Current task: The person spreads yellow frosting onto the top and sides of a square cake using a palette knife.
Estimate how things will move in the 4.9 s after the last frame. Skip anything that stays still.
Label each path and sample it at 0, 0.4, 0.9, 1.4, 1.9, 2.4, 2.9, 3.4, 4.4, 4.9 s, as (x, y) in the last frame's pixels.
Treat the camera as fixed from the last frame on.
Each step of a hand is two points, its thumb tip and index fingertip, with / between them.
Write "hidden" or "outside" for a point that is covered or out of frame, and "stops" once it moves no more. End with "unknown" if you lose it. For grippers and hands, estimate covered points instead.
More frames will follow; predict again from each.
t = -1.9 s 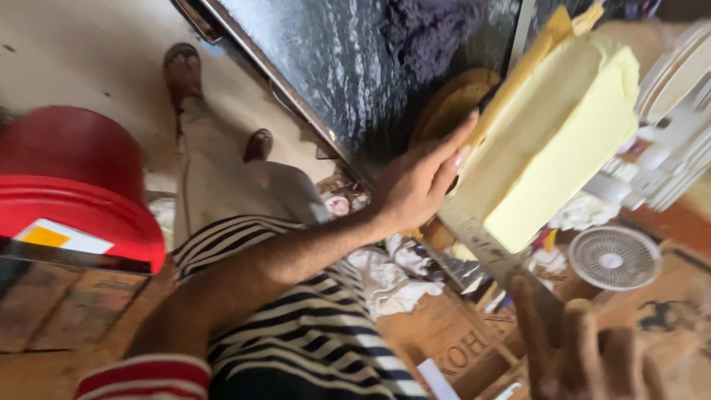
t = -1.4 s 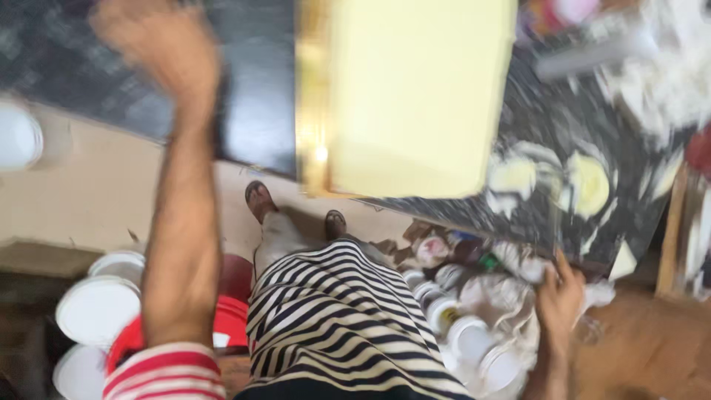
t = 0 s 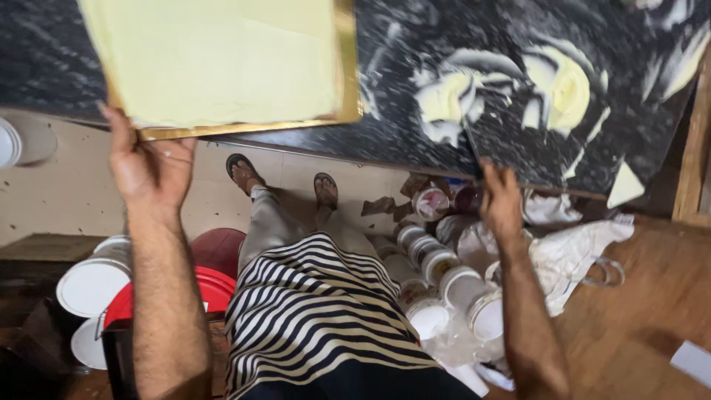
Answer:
square yellow-frosted cake on gold board: (222, 58) (385, 57) (504, 54) (487, 30) (480, 46) (396, 30) (141, 55) (153, 36) (251, 72) (183, 86)
palette knife with blue handle: (472, 147) (517, 236) (376, 120) (332, 181) (347, 173) (353, 230) (413, 142) (463, 150) (410, 147) (486, 124)
left hand: (100, 107)/(130, 72) (162, 128)/(223, 106) (216, 123)/(291, 104) (206, 107)/(294, 102) (190, 91)/(274, 65) (118, 46)/(189, 12) (98, 139)/(123, 104) (99, 113)/(134, 80) (111, 127)/(146, 93) (56, 141)/(103, 101)
right hand: (487, 179)/(481, 156) (521, 269)/(522, 237) (447, 229)/(396, 158) (368, 267)/(339, 206) (376, 267)/(342, 216) (409, 289)/(374, 250) (418, 211)/(424, 180) (461, 184)/(468, 165) (395, 199)/(408, 180) (487, 177)/(490, 156)

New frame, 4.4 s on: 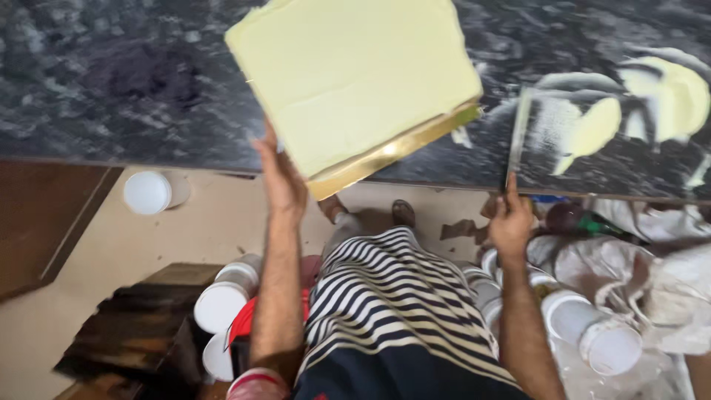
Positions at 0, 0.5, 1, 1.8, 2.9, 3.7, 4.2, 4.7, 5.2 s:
square yellow-frosted cake on gold board: (355, 83) (291, 103) (318, 105) (402, 111) (400, 85) (275, 109) (275, 109) (324, 63) (305, 91)
palette knife with blue handle: (518, 144) (609, 111) (613, 225) (415, 112) (420, 218) (551, 138) (561, 101) (519, 154) (504, 145)
left hand: (252, 142)/(272, 111) (215, 156)/(243, 119) unknown
right hand: (502, 202)/(516, 180) (614, 171)/(618, 147) (622, 268)/(625, 241) (472, 171)/(421, 134) (467, 292)/(430, 245) (544, 174)/(566, 156) (551, 132)/(572, 112) (520, 197)/(531, 175) (498, 182)/(500, 171)

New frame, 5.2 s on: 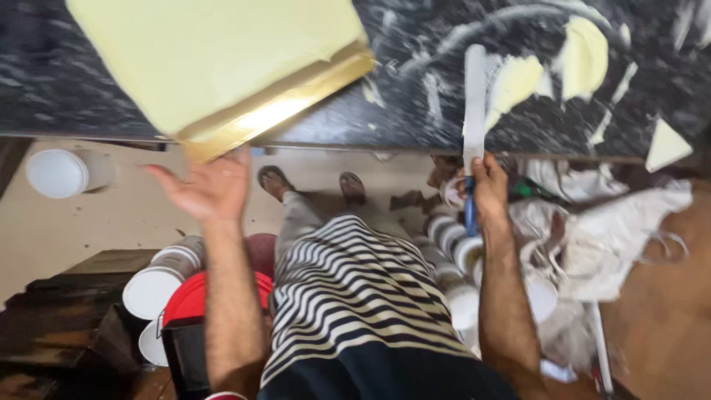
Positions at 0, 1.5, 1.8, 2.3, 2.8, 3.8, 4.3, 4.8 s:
square yellow-frosted cake on gold board: (222, 61) (322, 121) (323, 103) (328, 105) (298, 80) (180, 14) outside (274, 28)
palette knife with blue handle: (474, 124) (554, 115) (527, 115) (476, 104) (446, 165) (502, 139) (395, 98) (430, 62)
left hand: (143, 168)/(186, 116) (274, 144)/(351, 130) (278, 136)/(349, 114) (276, 127)/(352, 101) (223, 65)/(315, 35) (172, 134)/(218, 101) (171, 134)/(212, 100) (175, 131)/(231, 104)
right hand: (469, 167)/(471, 154) outside/(691, 210) (649, 210)/(586, 159) (523, 232)/(475, 189) (494, 245)/(457, 206) (487, 194)/(505, 169) (414, 156)/(424, 133) (450, 107)/(457, 87)

